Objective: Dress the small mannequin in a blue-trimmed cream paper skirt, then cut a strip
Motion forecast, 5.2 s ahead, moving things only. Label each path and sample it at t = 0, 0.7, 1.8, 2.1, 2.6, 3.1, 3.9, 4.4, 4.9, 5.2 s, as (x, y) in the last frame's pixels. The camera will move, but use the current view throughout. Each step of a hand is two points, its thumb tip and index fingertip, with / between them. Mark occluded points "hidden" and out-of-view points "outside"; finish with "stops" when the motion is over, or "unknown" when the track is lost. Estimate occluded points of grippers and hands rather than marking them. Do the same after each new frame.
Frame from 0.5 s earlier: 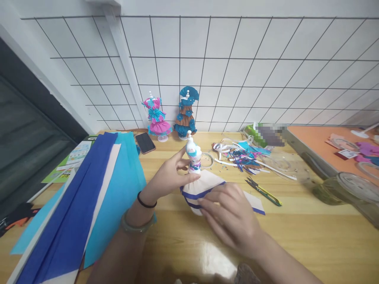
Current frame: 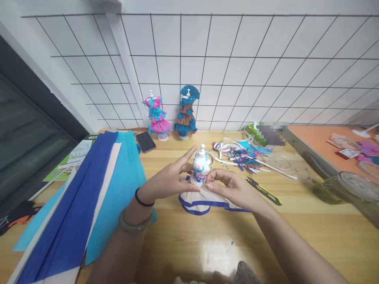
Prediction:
right hand: (205, 185)/(209, 189) (203, 191)/(205, 191) (206, 193)/(198, 194) (205, 190)/(200, 190) (204, 191)/(201, 192) (203, 186)/(204, 189) (202, 184)/(205, 188) (204, 185)/(204, 187) (204, 191)/(201, 193) (202, 190)/(197, 192)

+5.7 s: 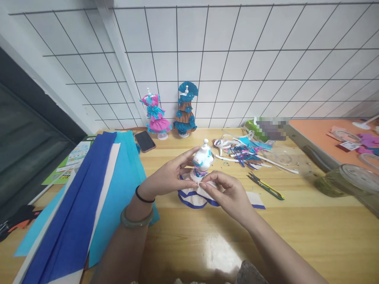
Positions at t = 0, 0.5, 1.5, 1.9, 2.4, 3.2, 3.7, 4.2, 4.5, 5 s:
small white mannequin on stand: (200, 172) (201, 172) (194, 163) (195, 163) (196, 163) (197, 165) (201, 171) (204, 177) stops
blue-trimmed cream paper skirt strip: (206, 195) (205, 195) (203, 175) (204, 177) (204, 178) (207, 180) (205, 191) (206, 198) (206, 202) (209, 204)
left hand: (199, 187)/(200, 147) (202, 186)/(202, 147) (200, 167)/(189, 142) (202, 168)/(194, 147) (202, 169)/(196, 148) (203, 171)/(191, 137) (204, 181)/(191, 137) (202, 189)/(196, 142) (202, 191)/(201, 146) (199, 186)/(204, 150)
right hand: (202, 184)/(202, 186) (202, 183)/(203, 184) (207, 183)/(201, 180) (214, 184)/(210, 180) (209, 191)/(202, 188) (202, 200)/(195, 200) (214, 178)/(211, 178) (209, 187)/(214, 195) (209, 199)/(215, 197) (211, 195)/(209, 201)

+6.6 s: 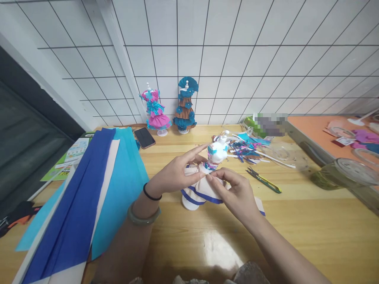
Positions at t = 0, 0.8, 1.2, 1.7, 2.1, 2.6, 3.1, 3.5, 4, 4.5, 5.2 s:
small white mannequin on stand: (210, 166) (212, 166) (211, 165) (212, 165) (209, 163) (206, 162) (205, 161) (205, 163) (208, 164) (209, 163) (206, 161)
blue-trimmed cream paper skirt strip: (206, 189) (207, 189) (205, 187) (206, 185) (209, 180) (210, 177) (206, 175) (205, 182) stops
left hand: (205, 176)/(209, 142) (206, 177)/(210, 143) (205, 177)/(209, 144) (206, 176)/(209, 145) (206, 170)/(204, 141) (204, 167)/(200, 139) (201, 167)/(199, 139) (201, 171)/(201, 142) (203, 171)/(205, 143) (205, 174)/(205, 143) (203, 172)/(201, 141)
right hand: (209, 177)/(209, 182) (212, 182)/(207, 182) (211, 180)/(208, 180) (211, 176)/(212, 179) (214, 182)/(217, 174) (209, 191)/(202, 187) (217, 184)/(214, 177) (211, 198)/(210, 175) (203, 177)/(215, 176) (205, 177)/(214, 176) (213, 178)/(215, 184)

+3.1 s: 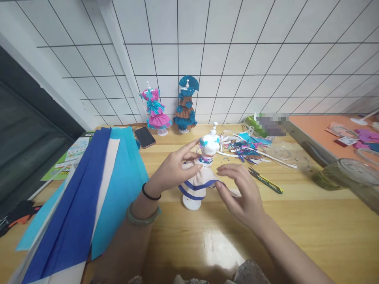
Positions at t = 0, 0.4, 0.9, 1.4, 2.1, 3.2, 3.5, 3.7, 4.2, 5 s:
blue-trimmed cream paper skirt strip: (207, 176) (205, 183) (206, 184) (206, 182) (207, 183) (203, 184) (202, 181) (202, 181) (204, 181) (206, 173)
left hand: (202, 168)/(200, 139) (201, 171)/(201, 142) (204, 171)/(205, 143) (206, 175)/(206, 143) (203, 172)/(202, 141) (203, 174)/(205, 141) (202, 175)/(204, 143) (202, 174)/(203, 143) (206, 171)/(206, 144) (200, 164)/(195, 138)
right hand: (218, 185)/(214, 177) (212, 199)/(210, 176) (203, 177)/(216, 176) (205, 177)/(215, 177) (214, 178)/(215, 184) (208, 178)/(204, 179) (209, 176)/(207, 178) (209, 174)/(209, 177) (209, 173)/(211, 176) (204, 193)/(195, 189)

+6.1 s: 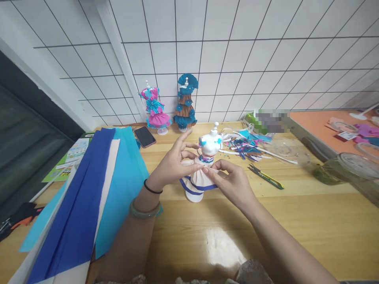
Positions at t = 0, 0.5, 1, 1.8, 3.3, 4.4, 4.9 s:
left hand: (202, 167)/(193, 132) (203, 168)/(200, 134) (203, 166)/(201, 135) (202, 166)/(203, 135) (198, 165)/(199, 137) stops
right hand: (205, 169)/(213, 177) (208, 168)/(211, 175) (210, 172)/(209, 174) (210, 173)/(205, 174) (210, 173)/(212, 178) (207, 170)/(201, 170) (207, 167)/(207, 170)

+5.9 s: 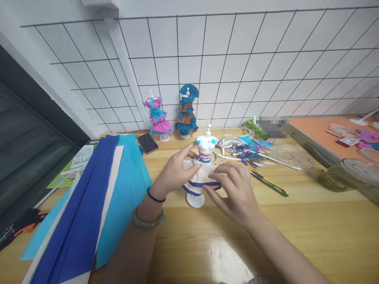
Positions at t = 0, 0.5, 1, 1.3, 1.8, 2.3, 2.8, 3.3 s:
left hand: (199, 165)/(197, 143) (199, 165)/(195, 143) (200, 167)/(199, 142) (199, 169)/(200, 143) (200, 168)/(199, 142) (200, 168)/(200, 145) (199, 168)/(203, 150) (199, 169)/(205, 152)
right hand: (207, 183)/(210, 177) (203, 189)/(194, 184) (213, 170)/(212, 165) (210, 170)/(216, 172) (212, 176)/(209, 176) (207, 176)/(203, 176) (207, 172)/(206, 173) (207, 170)/(209, 171)

